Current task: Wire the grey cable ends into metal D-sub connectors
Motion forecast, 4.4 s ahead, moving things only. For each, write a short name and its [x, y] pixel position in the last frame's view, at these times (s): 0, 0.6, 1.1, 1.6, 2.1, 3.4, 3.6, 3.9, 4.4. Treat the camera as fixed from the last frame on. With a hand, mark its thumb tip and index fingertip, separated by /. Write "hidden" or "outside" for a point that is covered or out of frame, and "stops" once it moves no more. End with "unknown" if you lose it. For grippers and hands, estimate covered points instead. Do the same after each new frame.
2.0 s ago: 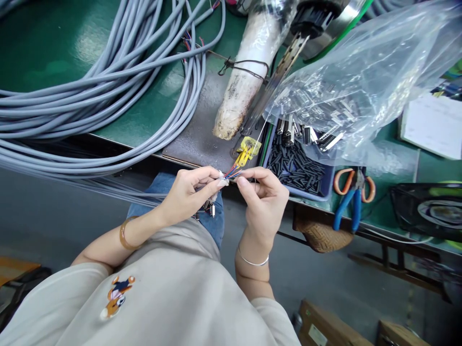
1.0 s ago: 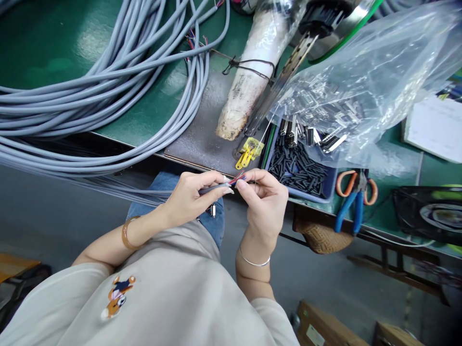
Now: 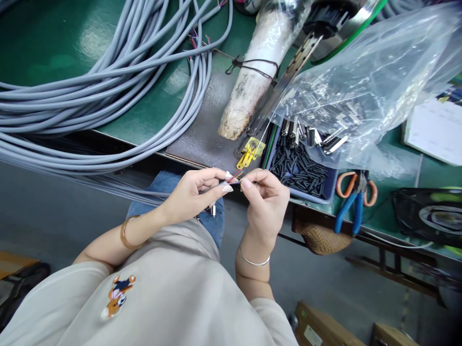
grey cable with coloured wire ends: [217, 185] [211, 182] [224, 204] [204, 175] [211, 171] [213, 163] stops
metal D-sub connector: hidden hidden hidden hidden [323, 138] [241, 158] stops
thin silver metal rod: [262, 139] [264, 144] [330, 175] hidden hidden hidden hidden hidden hidden
left hand: [235, 189]/[235, 186] [232, 183]/[223, 184] [237, 206]/[240, 215] [228, 181]/[211, 176] [233, 182]/[216, 174] [239, 166]/[225, 164] [241, 164]/[225, 163] [237, 161]/[225, 163] [235, 161]/[227, 162]
right hand: [239, 178]/[240, 185] [233, 184]/[232, 193] [336, 206]/[336, 199] [328, 138]/[333, 141] [328, 149]/[327, 158] [242, 172]/[245, 176] stops

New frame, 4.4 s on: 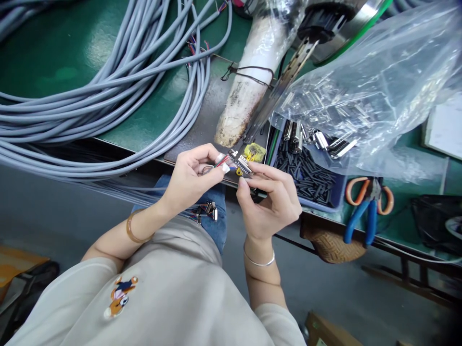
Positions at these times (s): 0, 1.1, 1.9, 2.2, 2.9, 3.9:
right hand: [240, 178]/[242, 183] [235, 178]/[239, 182] [235, 178]/[239, 183] [234, 176]/[238, 179] [236, 176]/[240, 181] [284, 193]/[300, 183]

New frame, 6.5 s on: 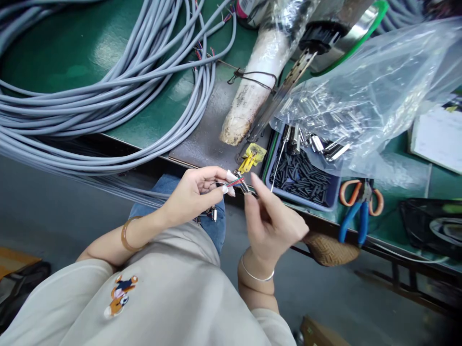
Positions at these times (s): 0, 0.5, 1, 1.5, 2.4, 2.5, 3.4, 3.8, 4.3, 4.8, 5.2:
grey cable with coloured wire ends: [215, 184] [214, 184] [209, 188] [202, 193] [208, 191] [207, 191] [210, 187] [213, 189] [191, 193] [199, 186] [217, 178]
metal D-sub connector: [243, 183] [236, 181] [236, 194] [229, 202] [238, 191] [236, 191] [234, 190] [234, 189] [219, 201] [229, 185] [239, 171]
thin silver metal rod: [279, 160] [279, 165] [286, 162] [286, 175] [268, 172] [268, 171] hidden hidden [276, 164] [260, 166] [269, 145]
left hand: [228, 196]/[237, 184] [228, 194]/[234, 181] [226, 191]/[225, 191] [207, 194]/[211, 197] [224, 195]/[224, 195] [225, 194]/[224, 194] [227, 185]/[220, 184] [240, 201]/[226, 190] [196, 193]/[188, 192] [212, 185]/[200, 185] [238, 182]/[225, 182]
right hand: [248, 194]/[253, 178] [237, 193]/[236, 178] [292, 211]/[279, 190] [263, 233]/[256, 212] [219, 201]/[217, 201] [220, 202]/[218, 202] [239, 190]/[239, 183] [236, 188]/[232, 193] [290, 212]/[308, 211] [219, 203]/[227, 207] [244, 184]/[246, 185]

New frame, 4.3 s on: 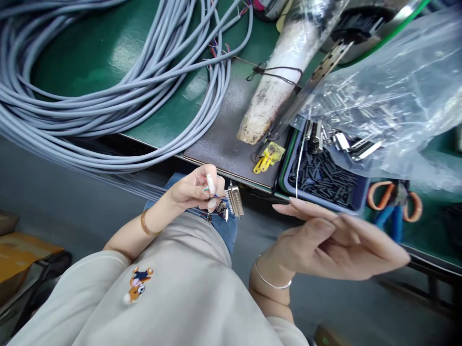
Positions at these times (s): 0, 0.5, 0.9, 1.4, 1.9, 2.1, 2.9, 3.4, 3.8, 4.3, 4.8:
grey cable with coloured wire ends: [206, 192] [215, 185] [232, 177] [231, 168] [228, 167] [227, 168] [229, 167] [228, 172] [228, 169] stops
metal D-sub connector: [235, 201] [245, 185] [255, 171] [256, 159] [256, 157] [252, 160] [256, 155] [254, 162] [253, 155] [255, 153] [256, 159]
thin silver metal rod: [299, 163] [279, 165] [289, 143] hidden hidden hidden hidden hidden hidden hidden hidden
left hand: [214, 192]/[203, 191] [229, 184]/[215, 184] [255, 181]/[240, 181] [249, 168]/[244, 170] [250, 168]/[243, 170] [248, 171]/[241, 171] [248, 165]/[245, 168] [250, 171]/[244, 172] [249, 166]/[245, 169] [247, 163]/[245, 166] [249, 170]/[244, 168]
right hand: [314, 215]/[336, 214] [234, 202]/[242, 207] [260, 184]/[263, 185] [258, 175]/[260, 180] [255, 172]/[258, 178] [254, 176]/[256, 183] [255, 168]/[258, 174] [258, 171]/[260, 177] [255, 169]/[257, 174] [253, 167]/[256, 171] [283, 178]/[285, 173]

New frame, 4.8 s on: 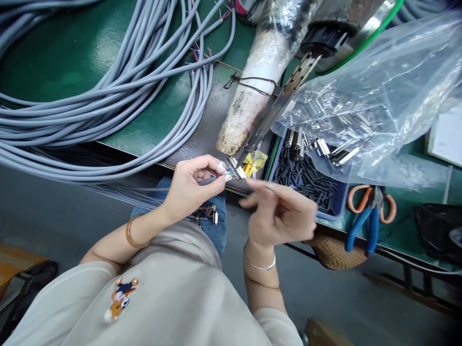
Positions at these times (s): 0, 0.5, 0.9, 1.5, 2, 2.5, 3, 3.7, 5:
grey cable with coloured wire ends: [209, 179] [208, 179] [209, 177] [207, 178] [210, 189] [205, 201] [208, 196] [206, 193] [210, 175]
metal D-sub connector: [237, 169] [232, 168] [234, 168] [232, 168] [241, 191] [241, 202] [232, 192] [228, 180] [237, 165]
thin silver metal rod: hidden hidden hidden [266, 147] [261, 155] [263, 158] [275, 175] [288, 177] hidden
left hand: [231, 180]/[225, 178] [239, 182]/[225, 177] [231, 174]/[228, 174] [229, 174]/[224, 175] [242, 201]/[225, 190] [230, 212]/[228, 213] [228, 201]/[229, 201] [228, 196]/[221, 194] [230, 174]/[226, 178]
right hand: [262, 189]/[263, 185] [238, 183]/[239, 188] [238, 183]/[240, 190] [232, 183]/[233, 191] [237, 197]/[242, 200] [246, 188]/[251, 197] [239, 205]/[232, 197] [295, 218]/[310, 211] [239, 182]/[241, 186]

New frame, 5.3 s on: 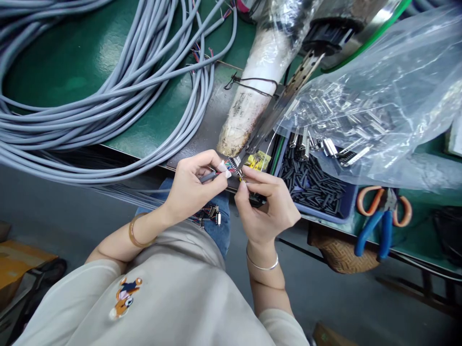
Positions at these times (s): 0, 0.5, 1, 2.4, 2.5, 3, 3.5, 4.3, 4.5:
grey cable with coloured wire ends: [209, 177] [209, 179] [209, 190] [204, 198] [205, 198] [207, 204] [212, 199] [215, 216] [221, 219]
metal D-sub connector: [236, 167] [235, 170] [236, 180] [231, 185] [231, 186] [231, 187] [234, 186] [256, 218] [252, 222]
thin silver metal rod: hidden [267, 152] hidden hidden [285, 178] [283, 176] [281, 174] [285, 183] hidden
left hand: [229, 175]/[224, 177] [228, 180]/[224, 182] [226, 189]/[227, 192] [221, 183]/[224, 197] [226, 191]/[223, 198] [221, 203]/[229, 201] [220, 209]/[216, 188] [235, 225]/[243, 225] [240, 226]/[241, 235]
right hand: [239, 183]/[241, 189] [235, 188]/[237, 193] [240, 195]/[240, 199] unknown

